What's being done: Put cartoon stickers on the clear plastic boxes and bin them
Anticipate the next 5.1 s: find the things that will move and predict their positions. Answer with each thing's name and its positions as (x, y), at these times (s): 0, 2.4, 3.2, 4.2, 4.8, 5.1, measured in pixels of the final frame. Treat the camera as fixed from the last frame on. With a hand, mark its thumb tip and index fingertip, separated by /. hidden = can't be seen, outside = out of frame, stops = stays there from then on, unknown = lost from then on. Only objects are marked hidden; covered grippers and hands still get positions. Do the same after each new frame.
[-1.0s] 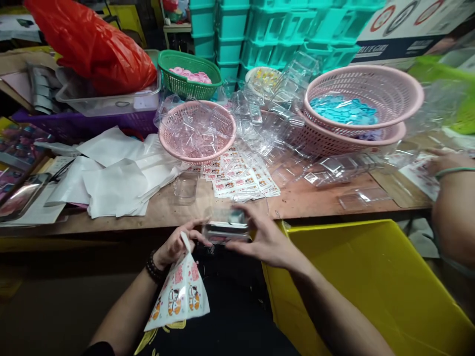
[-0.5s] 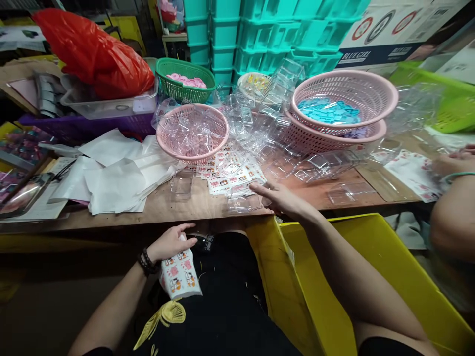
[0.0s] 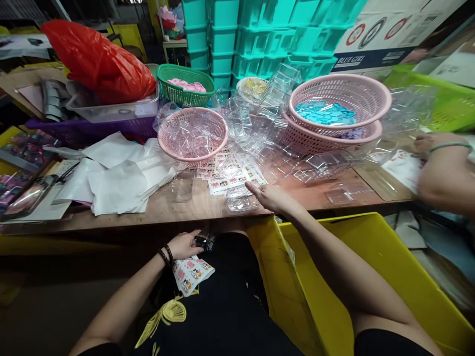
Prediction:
cartoon sticker sheet: (191, 273) (306, 265) (227, 244) (233, 250) (245, 228) (251, 225)
clear plastic box: (243, 199) (330, 250) hidden hidden hidden hidden
clear plastic box: (182, 187) (182, 187) (182, 187) (250, 192) hidden hidden
left hand: (203, 250)/(202, 230) (320, 227)/(303, 218) (230, 194)/(222, 194) (259, 209)/(256, 215) (255, 186)/(236, 195) unknown
right hand: (245, 187)/(250, 188) (326, 249)/(319, 250) (322, 232)/(320, 246) (270, 202)/(266, 202) unknown

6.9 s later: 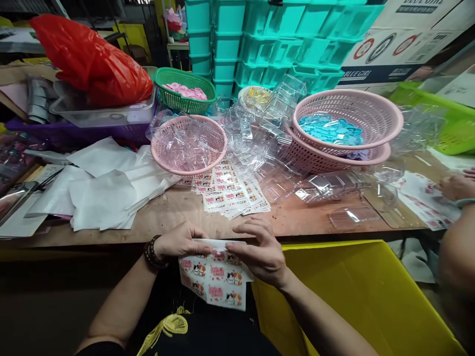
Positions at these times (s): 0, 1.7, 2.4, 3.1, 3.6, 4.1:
cartoon sticker sheet: (215, 276) (182, 244) (186, 243) (183, 235) (196, 219) (211, 234)
clear plastic box: hidden (195, 189) (196, 192) (187, 195) (182, 192) (182, 192)
left hand: (215, 252)/(209, 253) (189, 203)/(197, 191) (196, 204)/(193, 192) (168, 199)/(161, 194) (190, 218)/(187, 205) (202, 215)/(202, 215)
right hand: (237, 245)/(228, 245) (194, 201)/(204, 208) (192, 203)/(206, 209) (191, 201)/(191, 182) (206, 208)/(213, 213) (204, 218)/(206, 212)

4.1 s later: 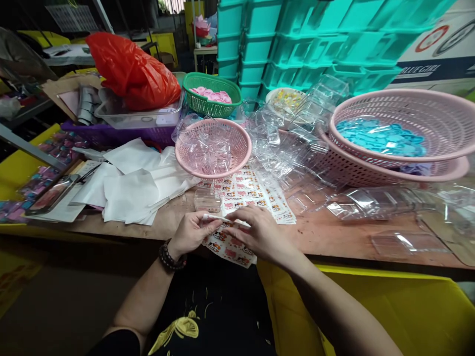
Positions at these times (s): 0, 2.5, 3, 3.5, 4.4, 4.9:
cartoon sticker sheet: (230, 244) hidden (189, 273) (196, 259) (207, 238) (221, 243)
right hand: (224, 226)/(227, 220) (216, 212)/(224, 219) (212, 211)/(227, 219) (216, 223)/(214, 196) (219, 245)/(221, 241) (222, 242)/(223, 239)

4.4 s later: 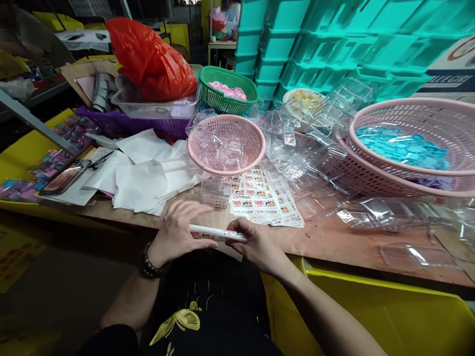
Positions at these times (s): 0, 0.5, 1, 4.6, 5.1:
cartoon sticker sheet: (217, 233) (232, 240) (219, 265) hidden (189, 259)
left hand: (215, 235)/(209, 213) (220, 235)/(225, 233) (224, 238)/(217, 243) unknown
right hand: (229, 242)/(230, 237) (233, 239)/(233, 236) (245, 231)/(235, 230) (212, 193)/(221, 201) (220, 196)/(238, 196)

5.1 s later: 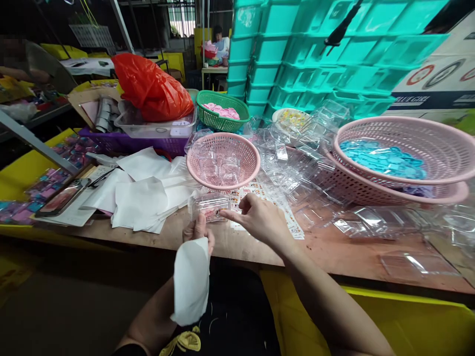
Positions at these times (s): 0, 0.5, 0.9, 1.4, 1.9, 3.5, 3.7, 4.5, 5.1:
cartoon sticker sheet: (191, 280) (198, 265) (209, 250) (221, 262) (220, 277) hidden (180, 306) (187, 306) (202, 304)
clear plastic box: (210, 207) (221, 203) (216, 202) stops
left hand: (202, 211)/(214, 230) (185, 214)/(194, 212) (198, 214)/(197, 214) (218, 243)/(212, 242) (223, 251)/(209, 250) unknown
right hand: (220, 211)/(237, 211) (222, 209)/(231, 184) (218, 215)/(223, 188) (227, 240)/(234, 245) (239, 242)/(231, 241) (271, 205)/(275, 189) (257, 230)/(256, 230) (222, 218)/(231, 222) (218, 218)/(238, 221)

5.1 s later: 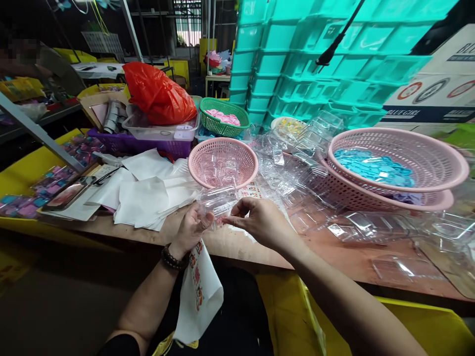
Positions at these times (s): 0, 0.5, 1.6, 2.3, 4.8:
cartoon sticker sheet: (199, 294) (192, 300) (222, 291) (232, 268) hidden
clear plastic box: (219, 205) (227, 207) (252, 215) (252, 215) hidden
left hand: (212, 211)/(215, 203) (208, 210)/(214, 200) (213, 208)/(216, 211) (235, 247)/(234, 242) unknown
right hand: (217, 215)/(235, 219) (233, 218)/(233, 194) (258, 211)/(269, 206) (238, 247)/(235, 247) (243, 244)/(253, 248)

